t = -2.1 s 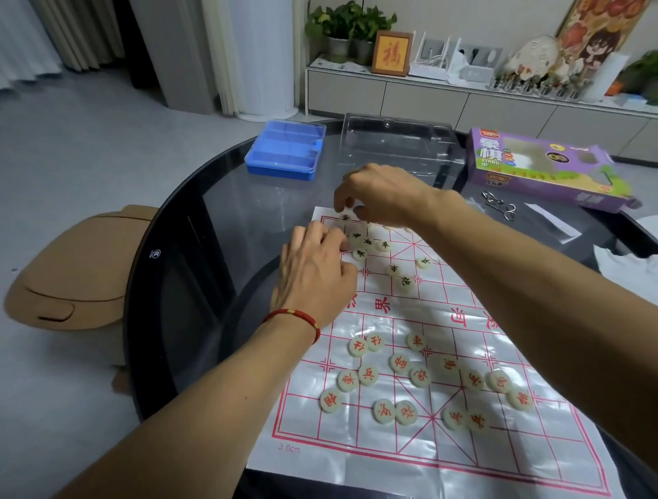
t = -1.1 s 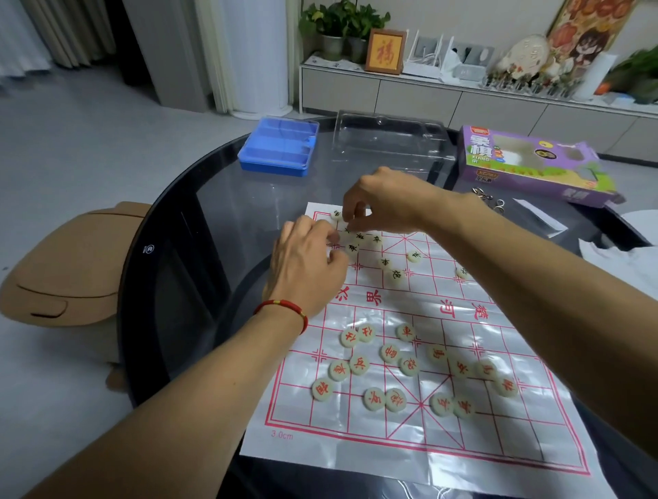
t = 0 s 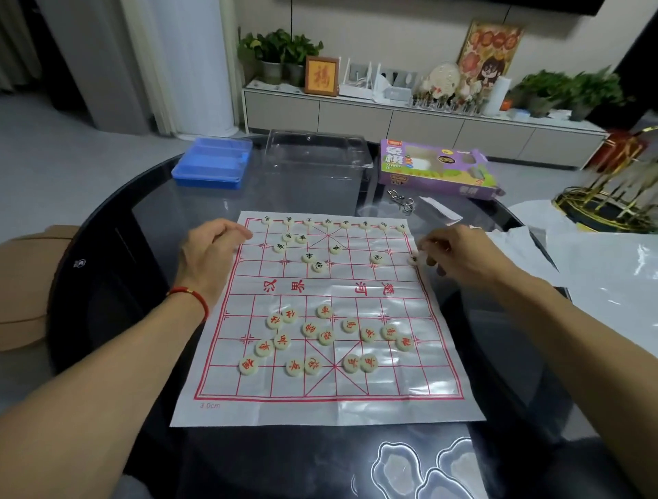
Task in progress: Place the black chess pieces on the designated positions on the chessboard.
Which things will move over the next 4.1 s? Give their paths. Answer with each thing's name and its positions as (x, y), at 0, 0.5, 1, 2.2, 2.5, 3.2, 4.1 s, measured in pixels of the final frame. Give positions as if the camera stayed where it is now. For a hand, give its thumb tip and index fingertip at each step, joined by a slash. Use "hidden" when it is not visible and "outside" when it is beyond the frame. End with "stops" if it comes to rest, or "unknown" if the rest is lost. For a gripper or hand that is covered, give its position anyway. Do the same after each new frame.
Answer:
round chess piece with black character: (376, 258) (376, 258) (376, 258) (393, 246) hidden hidden hidden
round chess piece with black character: (335, 248) (335, 248) (335, 248) (335, 248) (335, 248) (367, 248) hidden
left hand: (239, 228)/(249, 235) (247, 237)/(250, 238) stops
right hand: (427, 243)/(426, 254) (419, 269)/(412, 259) (397, 258)/(389, 245) (394, 250)/(389, 236) (387, 245)/(385, 230) (367, 251)/(354, 234) (329, 260)/(331, 246)

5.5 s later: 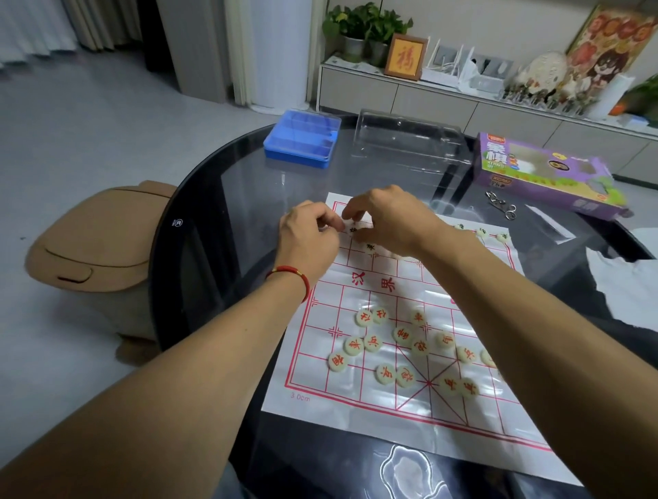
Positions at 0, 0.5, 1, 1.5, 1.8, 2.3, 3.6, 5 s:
round chess piece with black character: hidden hidden hidden hidden hidden hidden (350, 234) (328, 243)
left hand: (323, 227)/(338, 226) (324, 227)/(337, 225) (324, 227)/(336, 225) (325, 228)/(337, 226) (326, 228)/(337, 227) (328, 227)/(339, 227) (294, 220)/(315, 216) (332, 242)/(332, 230)
right hand: (352, 235)/(342, 215) (347, 229)/(356, 217) (350, 228)/(350, 219) (353, 228)/(350, 221) (351, 222)/(349, 219) (357, 223)/(354, 220) (353, 227)/(346, 220) (385, 246)/(369, 229)

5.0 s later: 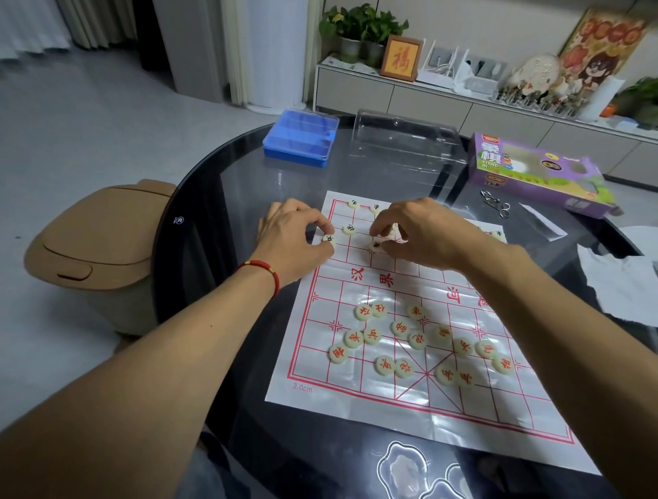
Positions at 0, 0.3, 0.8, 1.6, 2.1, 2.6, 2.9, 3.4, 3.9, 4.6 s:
round chess piece with black character: hidden hidden hidden (394, 249) (376, 206) (337, 198) stops
round chess piece with black character: hidden hidden hidden (390, 229) (390, 229) (390, 229) (390, 229) (393, 225) (421, 256) (422, 260)
left hand: (332, 239)/(331, 227) (331, 238)/(330, 226) (330, 238)/(330, 224) (328, 237)/(327, 223) (318, 220)/(316, 212) (317, 226)/(316, 215) (319, 225)/(317, 215) (319, 223)/(315, 216) (319, 226)/(316, 218) (321, 222)/(316, 213)
right hand: (383, 242)/(368, 226) (374, 248)/(359, 231) (371, 250)/(358, 230) (398, 253)/(388, 236) (375, 207)/(370, 194) (336, 204)/(331, 194) (370, 190)/(358, 186) (394, 233)/(389, 221) (422, 250)/(416, 244) (431, 255)/(423, 236)

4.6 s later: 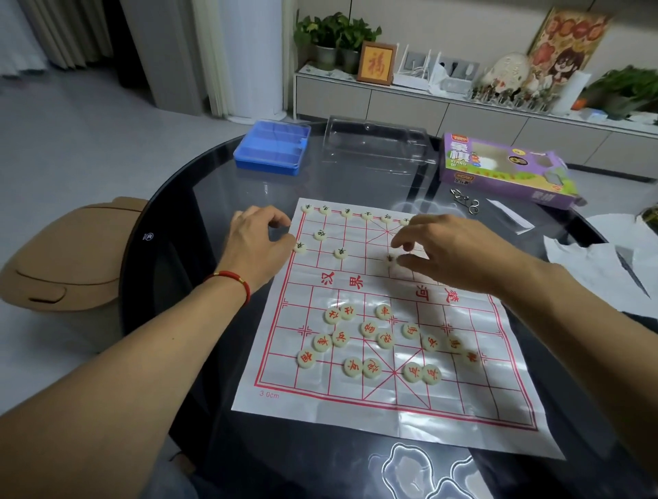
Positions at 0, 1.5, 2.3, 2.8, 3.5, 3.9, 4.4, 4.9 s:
round chess piece with red character: (472, 358) (472, 358) (480, 359) (484, 359) (467, 414) stops
round chess piece with red character: (455, 345) (455, 345) (455, 345) (455, 345) (455, 345) (455, 345) (499, 408) (505, 420)
left hand: (291, 229)/(286, 221) (378, 298)/(390, 270) (423, 343)/(431, 321) (458, 344)/(466, 316) (389, 331)/(404, 313) (421, 350)/(427, 326) (441, 381)/(454, 344) (434, 364)/(444, 335)
right hand: (398, 256)/(391, 238) (524, 374)/(507, 352) (472, 359)/(467, 340) (487, 369)/(485, 353) (468, 432)/(461, 398) (464, 354)/(458, 329) (511, 416)/(483, 389) (511, 435)/(490, 405)

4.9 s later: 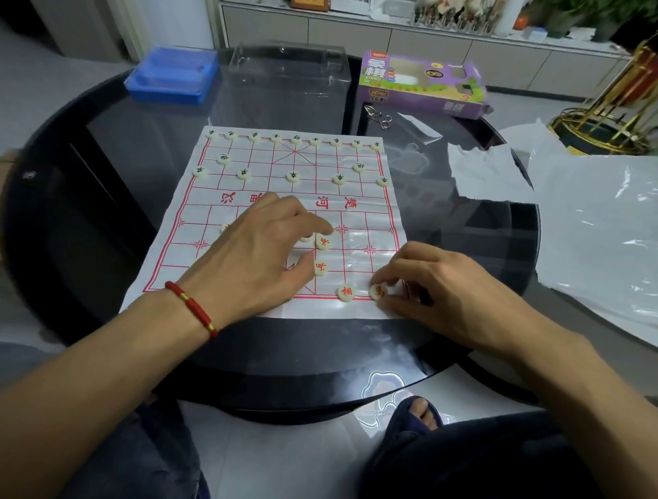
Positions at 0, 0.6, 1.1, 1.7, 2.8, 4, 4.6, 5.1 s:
round chess piece with red character: (324, 242) (324, 242) (324, 242) (324, 242) (392, 227) hidden (388, 231) (388, 231)
round chess piece with red character: (306, 235) (306, 235) (306, 235) (306, 235) (306, 235) (380, 251) (261, 277) (182, 290)
left hand: (313, 252)/(327, 228) (344, 296)/(345, 277) (344, 296)/(346, 279) (288, 239)/(293, 222) (267, 217)/(276, 205) (294, 223)/(308, 208) (187, 214)/(203, 195) (119, 231)/(137, 215)
right hand: (379, 299)/(370, 283) (386, 281)/(377, 266) (376, 298)/(379, 286) (331, 237)/(322, 219) (387, 231)/(392, 215) (383, 259)/(368, 236) (264, 282)/(249, 261) (185, 291)/(174, 276)

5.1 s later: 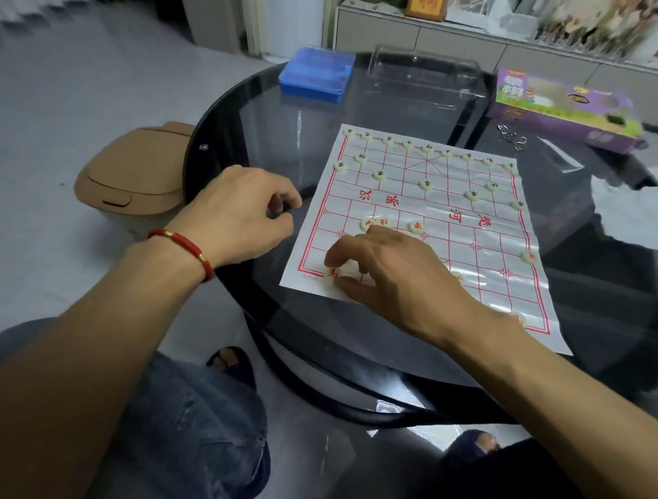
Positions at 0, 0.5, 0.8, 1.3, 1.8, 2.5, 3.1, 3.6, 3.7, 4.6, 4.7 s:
round chess piece with red character: (346, 252) (346, 250) (351, 242) (377, 257) (383, 242) (365, 283) (360, 282) stops
round chess piece with red character: hidden hidden hidden hidden hidden hidden hidden (429, 231) (482, 216) (476, 245) (476, 244)
left hand: (290, 210)/(301, 197) (310, 242)/(321, 240) (345, 241)/(345, 242) (376, 254)/(378, 261) (382, 240)/(376, 244) (336, 210)/(331, 208) (330, 213)/(329, 206) (346, 220)/(346, 206) (349, 220)/(351, 209) (343, 217)/(351, 207) (342, 215)/(352, 207)
right hand: (336, 275)/(328, 259) (342, 256)/(334, 231) (349, 247)/(347, 232) (382, 270)/(375, 254) (383, 253)/(374, 234) (366, 288)/(354, 271) (395, 252)/(388, 238) (430, 232)/(418, 213) (483, 220)/(471, 200) (480, 252)/(475, 230) (480, 251)/(473, 231)

